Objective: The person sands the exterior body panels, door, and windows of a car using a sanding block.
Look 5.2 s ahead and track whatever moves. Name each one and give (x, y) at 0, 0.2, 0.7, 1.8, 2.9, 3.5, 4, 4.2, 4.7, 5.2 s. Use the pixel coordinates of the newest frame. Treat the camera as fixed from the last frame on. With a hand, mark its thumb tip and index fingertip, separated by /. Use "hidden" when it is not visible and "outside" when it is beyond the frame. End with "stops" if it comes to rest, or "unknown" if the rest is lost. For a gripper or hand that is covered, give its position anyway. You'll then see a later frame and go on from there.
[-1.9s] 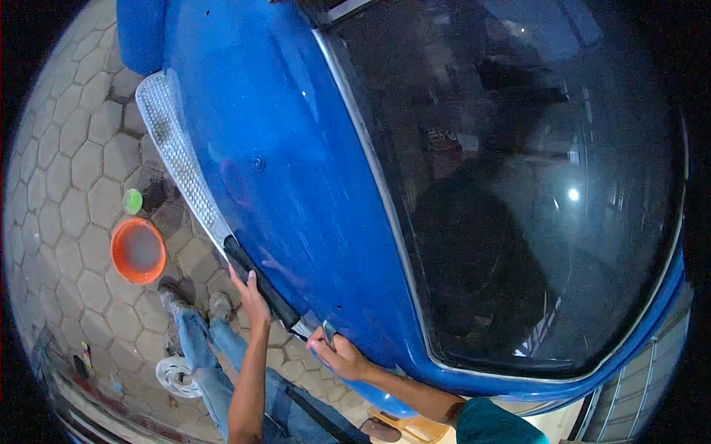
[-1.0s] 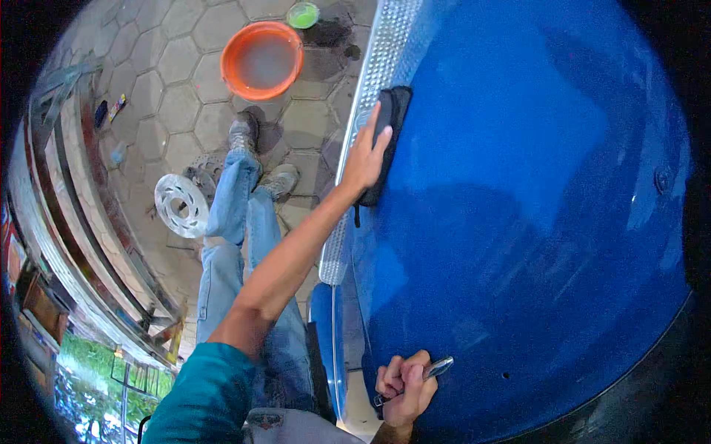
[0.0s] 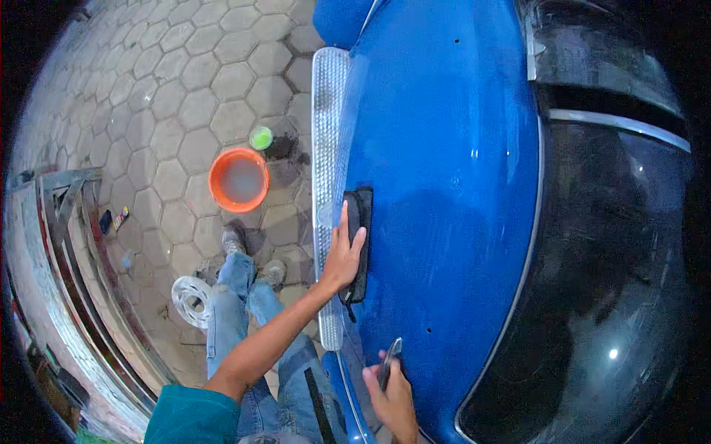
black sanding block: (357, 244) (353, 209) (373, 183) (441, 64) (390, 116) (350, 121) (329, 163) (362, 85) (395, 73) (433, 56)
left hand: (359, 226)/(337, 200) (362, 194)/(339, 164) (384, 173)/(359, 136) (440, 81)/(425, 41) (400, 101)/(382, 75) (355, 99)/(344, 80) (332, 142)/(323, 128) (363, 77)/(349, 60) (399, 70)/(383, 37) (450, 77)/(439, 29)
right hand: (373, 371)/(377, 360) (431, 358)/(440, 339) (481, 223)/(487, 187) (458, 220)/(461, 195) (460, 221)/(462, 197) (474, 218)/(478, 204) (490, 225)/(486, 214) (486, 214)/(486, 198) (449, 212)/(455, 185) (463, 195)/(463, 175)

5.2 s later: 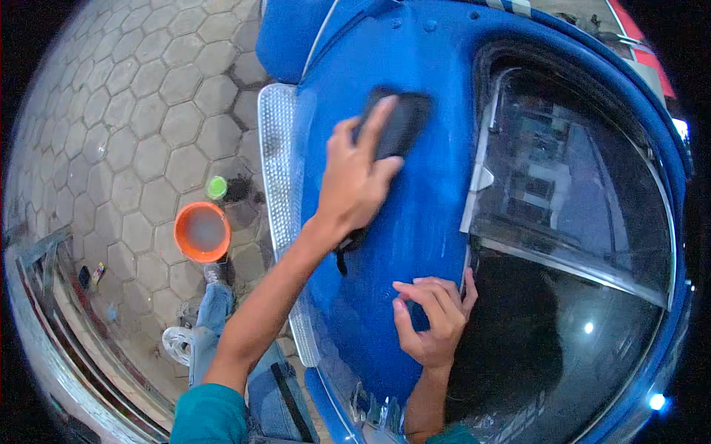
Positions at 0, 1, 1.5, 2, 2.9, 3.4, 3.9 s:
black sanding block: (383, 153) (397, 138) (407, 90) (309, 135) (328, 220) (318, 168) (322, 165)
left hand: (400, 177)/(392, 116) (397, 134)/(387, 79) (411, 110)/(410, 49) (309, 119)/(304, 95) (331, 207)/(323, 167) (321, 151)/(314, 121) (323, 148)/(314, 119)
right hand: (402, 302)/(402, 290) (403, 297)/(412, 273) (404, 289)/(421, 257) unknown

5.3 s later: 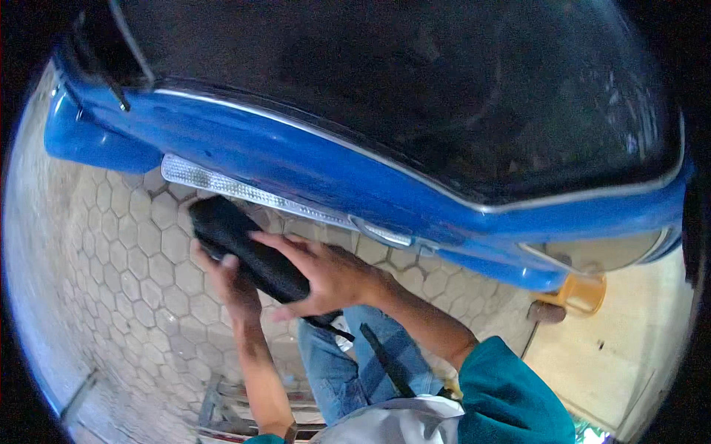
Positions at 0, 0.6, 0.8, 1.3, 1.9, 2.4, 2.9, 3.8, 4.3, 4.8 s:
black sanding block: (256, 255) (442, 299) (476, 277) (493, 273) (434, 255) (445, 242) (409, 244) (487, 257) (508, 251) (492, 253)
left hand: (229, 256)/(208, 228) (380, 260)/(394, 240) (359, 252)/(376, 246) (334, 245)/(353, 243) (374, 239)/(394, 239) (374, 234)/(398, 238) (371, 239)/(396, 237) (337, 223)/(357, 236) (304, 219)/(313, 223) (290, 212)/(304, 213)
right hand: (273, 309)/(257, 229) (458, 295)/(451, 294) (491, 285)/(492, 287) (492, 265)/(501, 280) (447, 252)/(450, 265) (455, 246)/(457, 258) (417, 240)/(415, 254) (485, 252)/(485, 267) (501, 245)/(511, 263) (487, 246)/(496, 260)

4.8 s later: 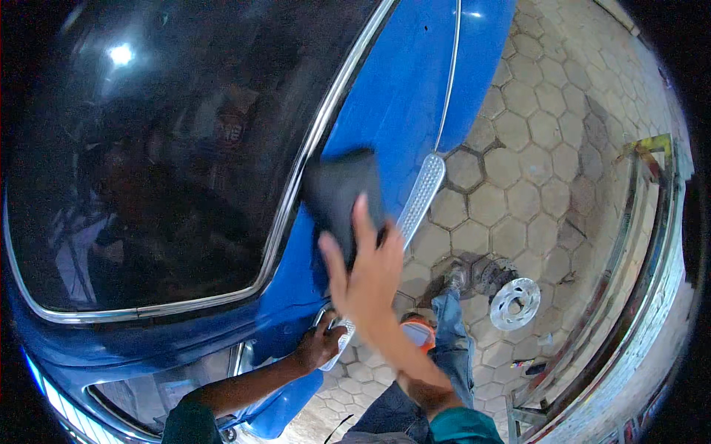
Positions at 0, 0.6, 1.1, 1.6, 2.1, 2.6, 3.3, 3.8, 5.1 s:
black sanding block: (350, 213) (400, 115) (406, 225) (396, 190) (386, 151) (392, 263) (388, 230) (346, 341) (346, 310)
left hand: (335, 341)/(342, 330) (342, 341)/(347, 334) (338, 344)/(343, 339) (336, 347)/(340, 342) (336, 355)/(338, 348) (329, 344)/(333, 336) (341, 314)/(347, 302) (346, 309)/(353, 294) (344, 319)/(350, 311)
right hand: (331, 233)/(372, 190) (376, 128)/(426, 96) (398, 217)/(422, 213) (380, 191)/(423, 172) (363, 172)/(412, 134) (382, 256)/(406, 247) (370, 228)/(408, 203) (343, 324)/(362, 306) (344, 306)/(365, 296)

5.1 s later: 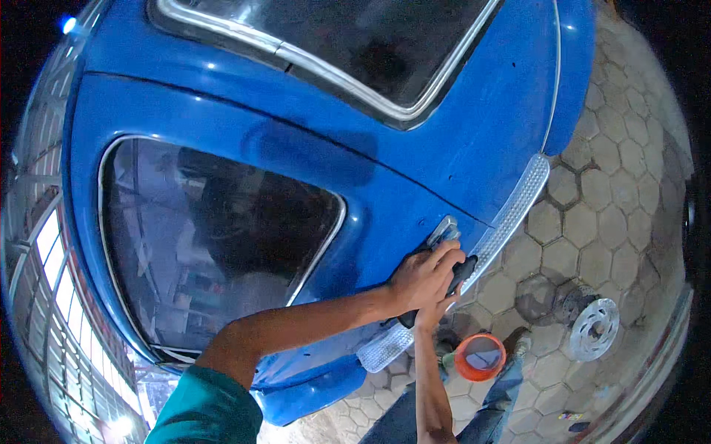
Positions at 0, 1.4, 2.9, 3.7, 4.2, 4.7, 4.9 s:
black sanding block: (438, 291) (403, 307) (407, 308) (423, 298) (420, 308) (413, 318) (407, 322)
left hand: (452, 273)/(463, 261) (458, 235)/(465, 228) (461, 238)/(470, 232) (450, 227)/(461, 223) (461, 225)/(472, 223) (477, 234)/(478, 209) (484, 216)/(485, 194)
right hand: (438, 284)/(461, 282) (398, 297)/(427, 300) (396, 298)/(426, 299) (414, 293)/(439, 291) (413, 297)/(436, 300) (415, 304)/(444, 306) (409, 307)/(441, 309)

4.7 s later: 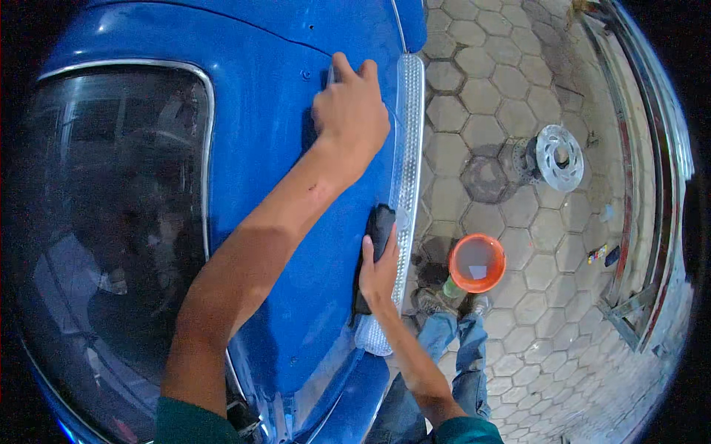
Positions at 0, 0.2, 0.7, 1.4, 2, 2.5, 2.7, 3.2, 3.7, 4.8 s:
black sanding block: (374, 258) (371, 263) (373, 249) (385, 189) (361, 254) (362, 249) (376, 190) (378, 194) (381, 184) (384, 191)
left hand: (373, 98)/(356, 72) (366, 69)/(353, 51) (364, 84)/(361, 73) (392, 69)/(390, 55) (397, 65)/(390, 55) (393, 63)/(390, 62) (398, 59)/(398, 61) (399, 62)/(397, 63) (400, 57)/(398, 61) (375, 95)/(374, 89)
right hand: (365, 241)/(398, 225) (362, 245)/(396, 228) (367, 231)/(400, 211) (376, 186)/(393, 155) (358, 230)/(377, 204) (363, 225)/(393, 191) (369, 178)/(400, 147) (382, 161)/(396, 134) (393, 139)/(399, 118) (396, 160)/(403, 144)

